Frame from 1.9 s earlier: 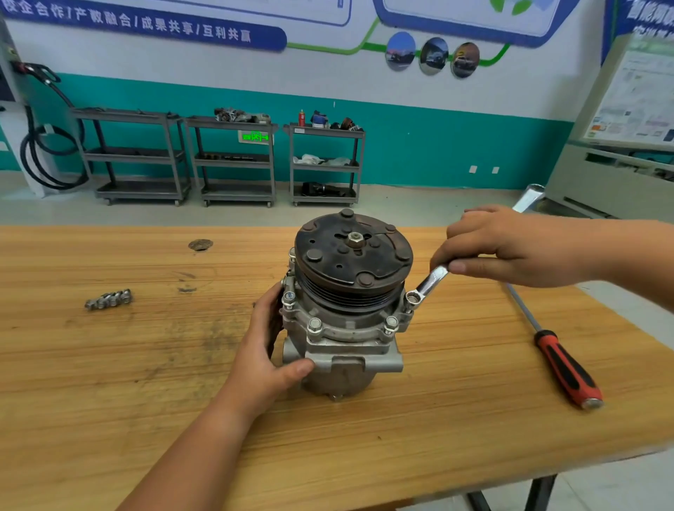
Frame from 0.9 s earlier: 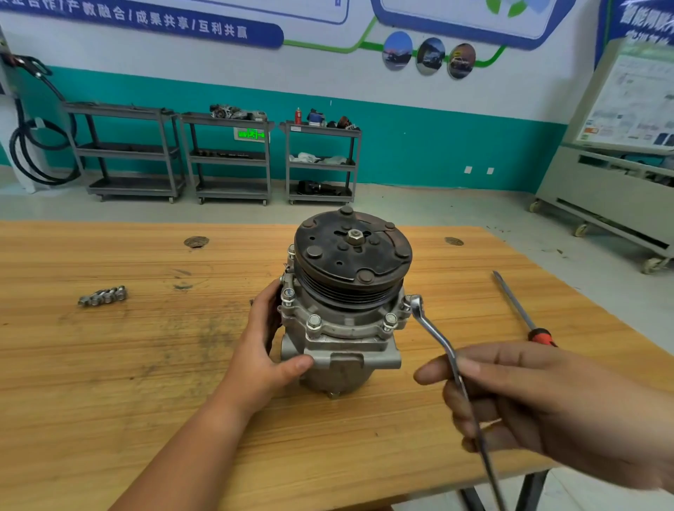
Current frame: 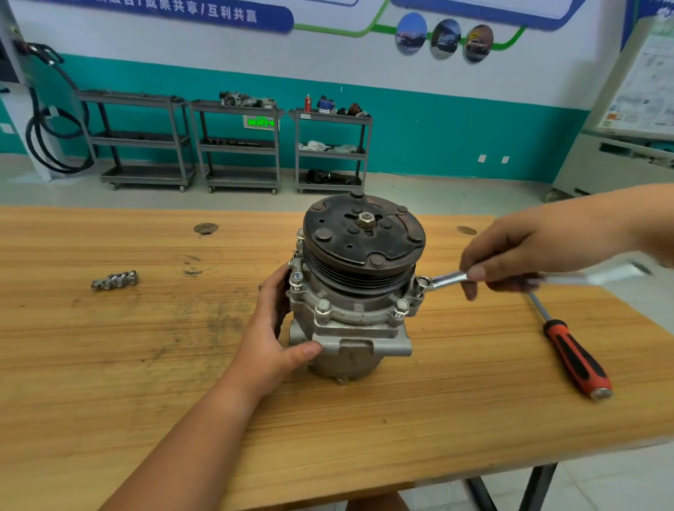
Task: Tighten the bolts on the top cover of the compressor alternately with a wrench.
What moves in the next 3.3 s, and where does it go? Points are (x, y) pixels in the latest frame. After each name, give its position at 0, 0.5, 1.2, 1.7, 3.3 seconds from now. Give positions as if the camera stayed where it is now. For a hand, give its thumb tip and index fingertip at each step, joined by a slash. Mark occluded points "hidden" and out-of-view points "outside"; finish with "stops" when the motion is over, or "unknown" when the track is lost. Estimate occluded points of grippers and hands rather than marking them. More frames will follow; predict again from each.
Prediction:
silver offset ring wrench: (532, 278) (461, 419) (505, 246) (523, 263) (556, 320)
right hand: (458, 280)/(462, 301) (433, 375)/(418, 384) (467, 266)/(441, 273) (459, 269)/(456, 292) (589, 262)/(542, 295)

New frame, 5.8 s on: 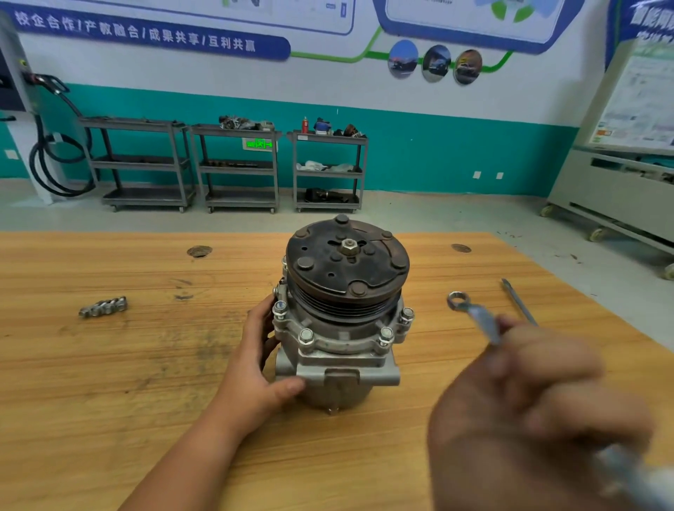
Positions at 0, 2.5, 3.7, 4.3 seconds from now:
silver offset ring wrench: (532, 379) (492, 247) (451, 243) hidden
left hand: (307, 379)/(286, 295) (307, 378)/(281, 291) (320, 385)/(282, 287) (318, 388)/(282, 287)
right hand: (438, 302)/(442, 354) (509, 230)/(509, 259) (456, 208)/(461, 239) unknown

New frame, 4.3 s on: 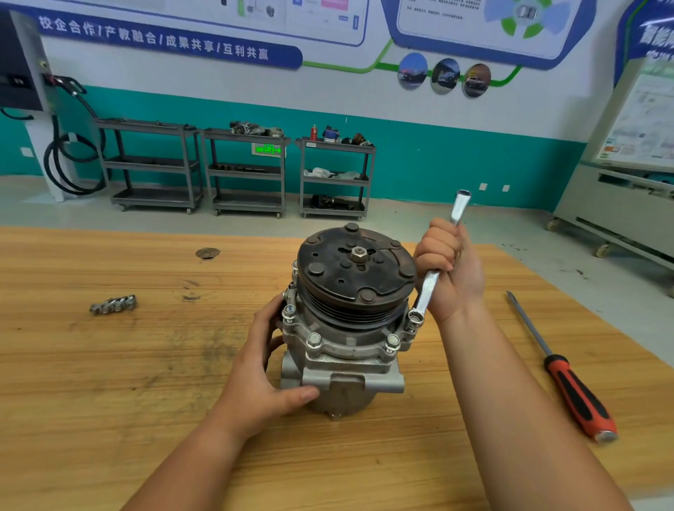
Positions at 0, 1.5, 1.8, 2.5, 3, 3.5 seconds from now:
silver offset ring wrench: hidden (483, 269) (467, 257) (496, 256) (519, 255) (449, 255)

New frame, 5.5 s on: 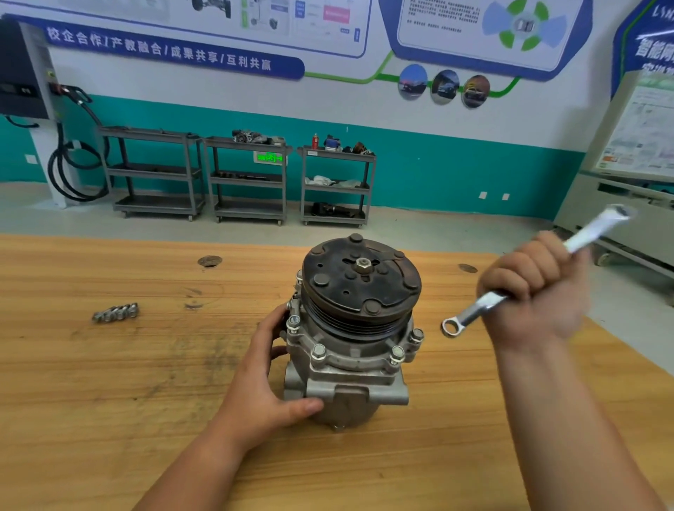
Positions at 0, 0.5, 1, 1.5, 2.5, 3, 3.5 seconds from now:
silver offset ring wrench: (535, 270) (461, 264) (367, 413) (500, 292) hidden hidden (482, 289)
right hand: (562, 242)/(550, 277) (485, 226)/(476, 258) (366, 382)/(358, 398) (535, 271)/(523, 304) unknown

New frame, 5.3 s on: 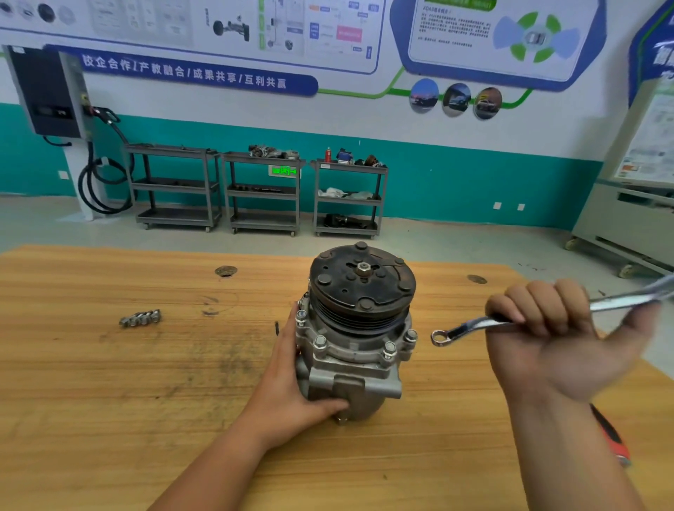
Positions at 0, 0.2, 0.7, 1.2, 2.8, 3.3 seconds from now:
silver offset ring wrench: (556, 310) (505, 275) (456, 276) (452, 271) (342, 407) (528, 339)
left hand: (352, 409)/(302, 304) (345, 397)/(307, 302) (334, 391)/(307, 313) (345, 399)/(311, 308) (340, 390)/(306, 309) (340, 398)/(301, 307)
right hand: (621, 284)/(567, 318) (554, 251)/(520, 287) (496, 240)/(479, 279) (490, 232)/(471, 271) (318, 396)/(318, 406) (581, 322)/(532, 355)

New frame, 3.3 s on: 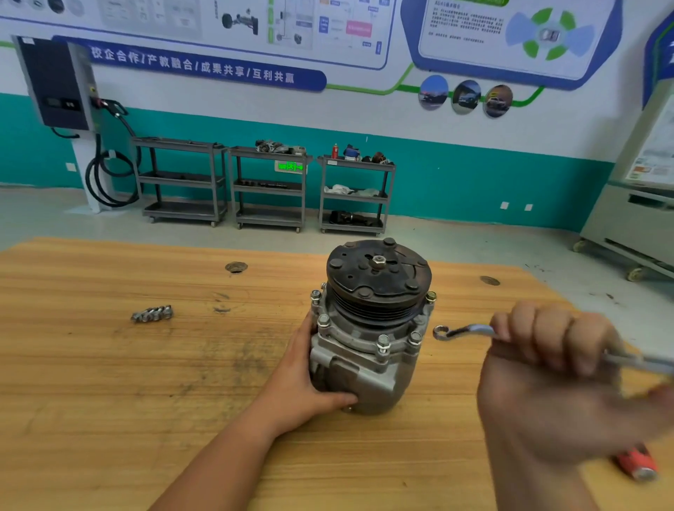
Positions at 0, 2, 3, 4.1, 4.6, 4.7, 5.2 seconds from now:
silver offset ring wrench: (569, 348) (531, 302) (386, 422) (496, 298) (364, 413) (400, 383) (510, 294)
left hand: (359, 400)/(317, 306) (358, 402)/(323, 309) (357, 391)/(325, 317) (362, 401)/(322, 314) (357, 382)/(328, 319) (361, 397)/(326, 317) (364, 403)/(320, 314)
right hand: (625, 331)/(578, 366) (598, 298)/(533, 328) (353, 382)/(362, 404) (563, 269)/(519, 306) (342, 432)/(341, 411) unknown

